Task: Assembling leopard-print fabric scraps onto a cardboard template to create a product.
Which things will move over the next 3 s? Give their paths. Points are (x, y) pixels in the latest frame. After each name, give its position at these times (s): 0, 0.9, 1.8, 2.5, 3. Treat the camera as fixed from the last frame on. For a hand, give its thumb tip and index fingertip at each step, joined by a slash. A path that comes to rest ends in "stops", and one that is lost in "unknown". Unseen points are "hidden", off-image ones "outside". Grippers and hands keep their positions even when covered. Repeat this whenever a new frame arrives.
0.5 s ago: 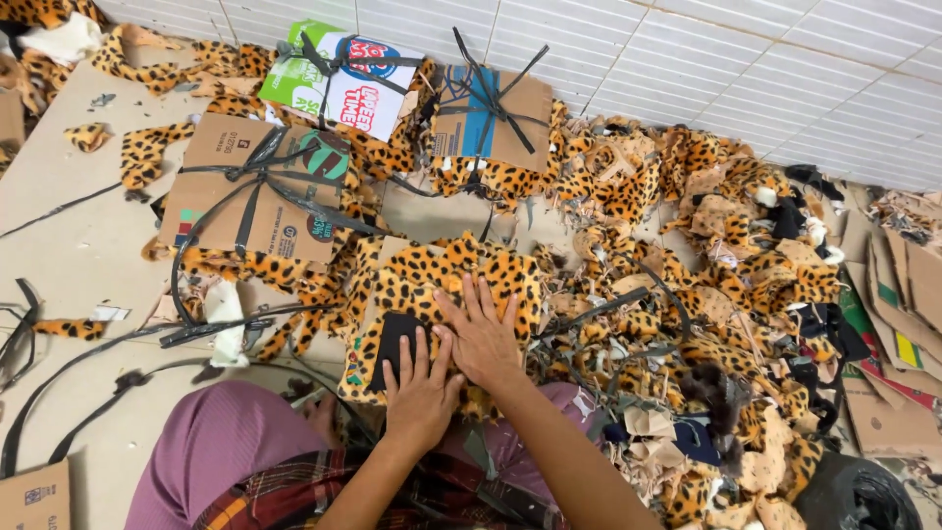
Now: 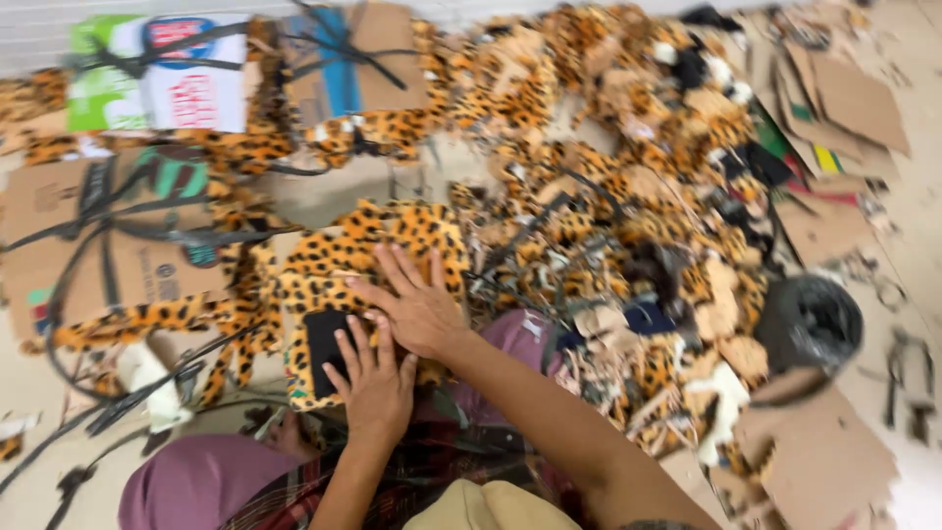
small leopard-print fabric scrap: hidden hidden (537, 407) (410, 339) (336, 235)
left hand: (416, 357)/(380, 319) (601, 431)/(604, 396) (531, 414)/(537, 375) (361, 363)/(363, 345) (281, 249)/(271, 225)
right hand: (371, 311)/(350, 278) (665, 401)/(663, 393) (545, 403)/(546, 386) (432, 334)/(436, 322) (388, 228)/(388, 216)

